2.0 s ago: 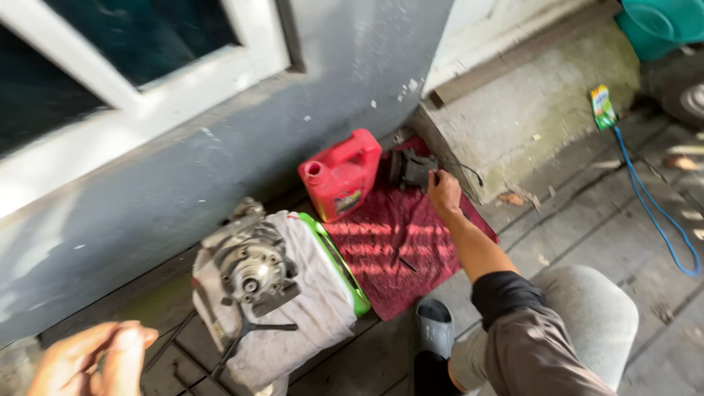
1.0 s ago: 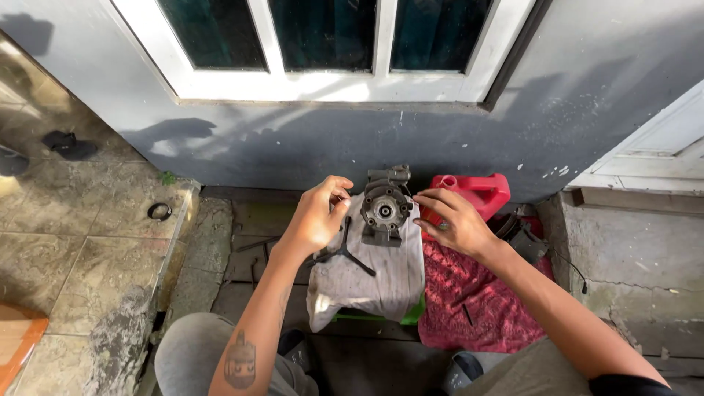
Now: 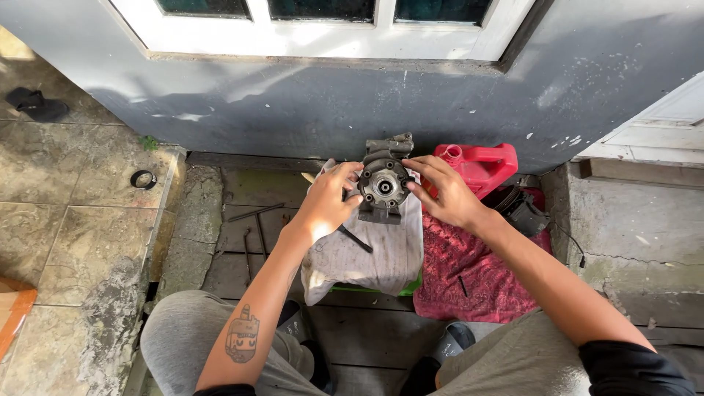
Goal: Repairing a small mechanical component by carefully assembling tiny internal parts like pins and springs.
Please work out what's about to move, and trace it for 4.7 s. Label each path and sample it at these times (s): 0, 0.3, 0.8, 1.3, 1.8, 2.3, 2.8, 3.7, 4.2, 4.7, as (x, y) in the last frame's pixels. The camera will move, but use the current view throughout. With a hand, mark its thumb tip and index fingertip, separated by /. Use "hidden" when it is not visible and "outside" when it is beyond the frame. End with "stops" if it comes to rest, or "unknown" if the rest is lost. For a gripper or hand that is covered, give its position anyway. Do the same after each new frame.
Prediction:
right hand: (410, 184)/(406, 162) (401, 172)/(394, 159) (401, 172)/(395, 165) stops

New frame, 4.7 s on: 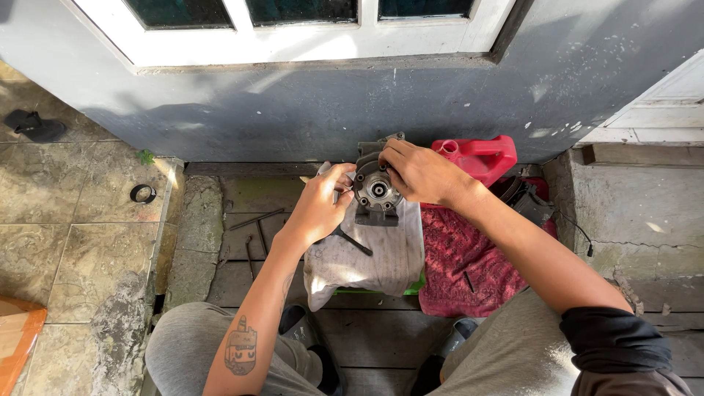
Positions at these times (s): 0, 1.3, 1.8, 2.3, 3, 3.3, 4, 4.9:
left hand: (350, 197)/(357, 169) (367, 173)/(384, 170) (365, 174)/(384, 170) (365, 171)/(385, 171) (375, 172)/(387, 177) (378, 175)/(389, 173) (382, 169)/(371, 146) (393, 170)/(383, 154)
right hand: (390, 172)/(389, 165) (412, 178)/(399, 156) (416, 178)/(401, 155) (415, 177)/(400, 154) (414, 178)/(399, 157) (414, 179)/(400, 156) (405, 177)/(399, 158) (401, 170)/(401, 167)

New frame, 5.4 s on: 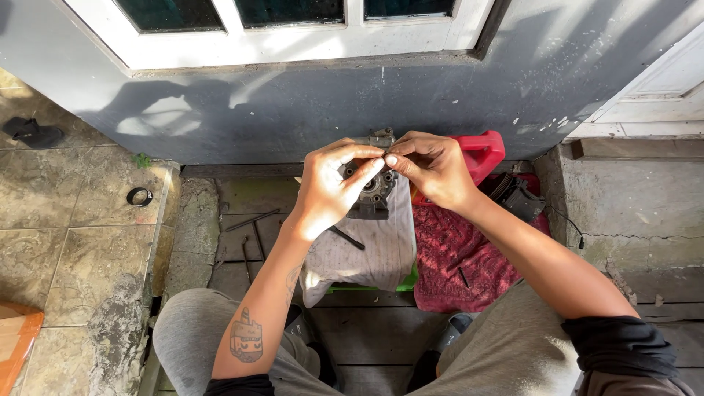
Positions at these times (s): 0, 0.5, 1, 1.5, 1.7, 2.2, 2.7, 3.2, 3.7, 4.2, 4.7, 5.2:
small metal ring washer: (384, 155) (383, 156) (380, 155) (381, 153) (381, 152) (382, 150) (387, 158) (395, 157) (397, 155) (391, 154) (398, 158) (392, 156)
left hand: (379, 160)/(385, 156) (377, 158)/(380, 156) (372, 158)/(379, 154) (319, 200)/(319, 192) (321, 202)/(321, 198) (374, 162)/(376, 152) (379, 160)/(380, 161) (387, 157)/(391, 159) (374, 155)/(377, 151) (385, 153)/(386, 153) stops
right hand: (387, 160)/(390, 166) (389, 158)/(386, 166) (381, 160)/(387, 164) (391, 151)/(393, 152) (390, 155)/(393, 153) (389, 155)/(388, 152) (391, 166)/(392, 162) (398, 165)/(399, 162) (405, 156)/(407, 156) (394, 165)/(397, 156) (404, 160)/(404, 158) (394, 164)/(399, 143)

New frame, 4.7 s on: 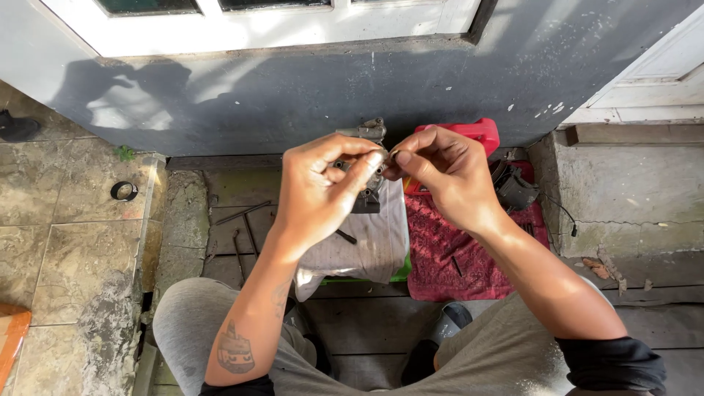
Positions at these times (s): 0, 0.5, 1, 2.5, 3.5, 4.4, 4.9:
left hand: (375, 158)/(380, 152) (379, 155)/(383, 151) (362, 153)/(365, 150) (381, 157)/(384, 155) (382, 157)/(388, 153) (373, 159)/(377, 154) (384, 158)/(388, 152)
right hand: (400, 157)/(400, 155) (390, 162)/(395, 138) (390, 163)/(394, 150) (402, 155)/(398, 142) (400, 156)/(391, 146) (402, 159)/(396, 150) (402, 158)/(412, 129)

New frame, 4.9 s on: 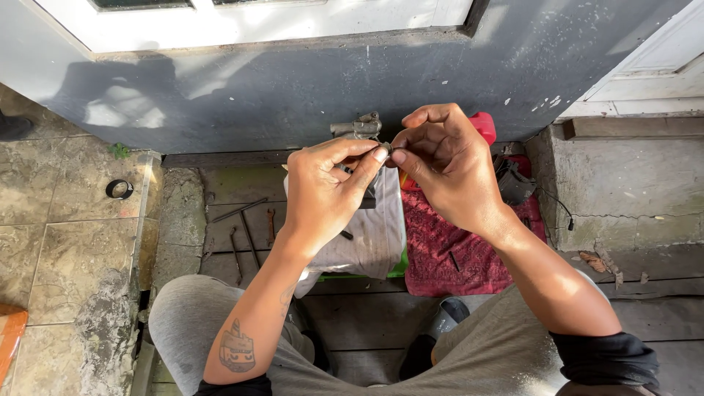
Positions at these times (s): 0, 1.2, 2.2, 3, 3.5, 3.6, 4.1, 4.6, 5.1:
small flat metal disc: (384, 147) (373, 151) (384, 165) (385, 172) hidden hidden hidden (395, 193) (394, 195)
small metal ring washer: (393, 152) (388, 156) (390, 167) (391, 172) hidden hidden hidden (401, 196) (402, 197)
left hand: (380, 153)/(383, 147) (365, 158)/(372, 158) (380, 168)/(382, 171) (378, 175)/(384, 176) (397, 196)/(397, 201) (395, 198)/(395, 202) (399, 199)/(398, 200) (395, 196)/(396, 197) (392, 198)/(394, 198)
right hand: (397, 153)/(408, 123) (397, 162)/(403, 162) (388, 177)/(389, 169) (395, 175)/(397, 172) (397, 204)/(398, 197) (397, 202)/(396, 198) (406, 196)/(404, 191) stops

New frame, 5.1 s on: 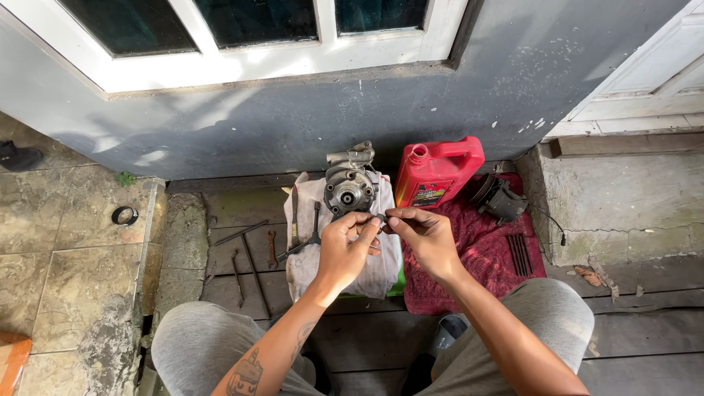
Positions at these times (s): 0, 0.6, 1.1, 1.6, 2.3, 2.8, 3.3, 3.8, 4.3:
small flat metal disc: (380, 219) hidden hidden hidden (319, 178) (299, 174) (295, 180) (299, 175) hidden
small metal ring washer: (387, 221) (388, 223) (394, 221) (439, 198) hidden hidden hidden hidden hidden
left hand: (377, 222)/(380, 222) (359, 214)/(363, 216) (335, 203)/(338, 200) (324, 199)/(327, 198) (314, 185)/(315, 182) (296, 181)/(297, 178) (293, 188)/(293, 184) (296, 182)/(297, 178) (311, 185)/(311, 183)
right hand: (389, 221)/(388, 213) (389, 226)/(388, 216) (396, 222)/(399, 216) (441, 200)/(443, 194) (531, 231)/(535, 234) (517, 243)/(523, 244) (511, 236)/(527, 240) (538, 214)/(543, 215) (447, 130)/(449, 127)

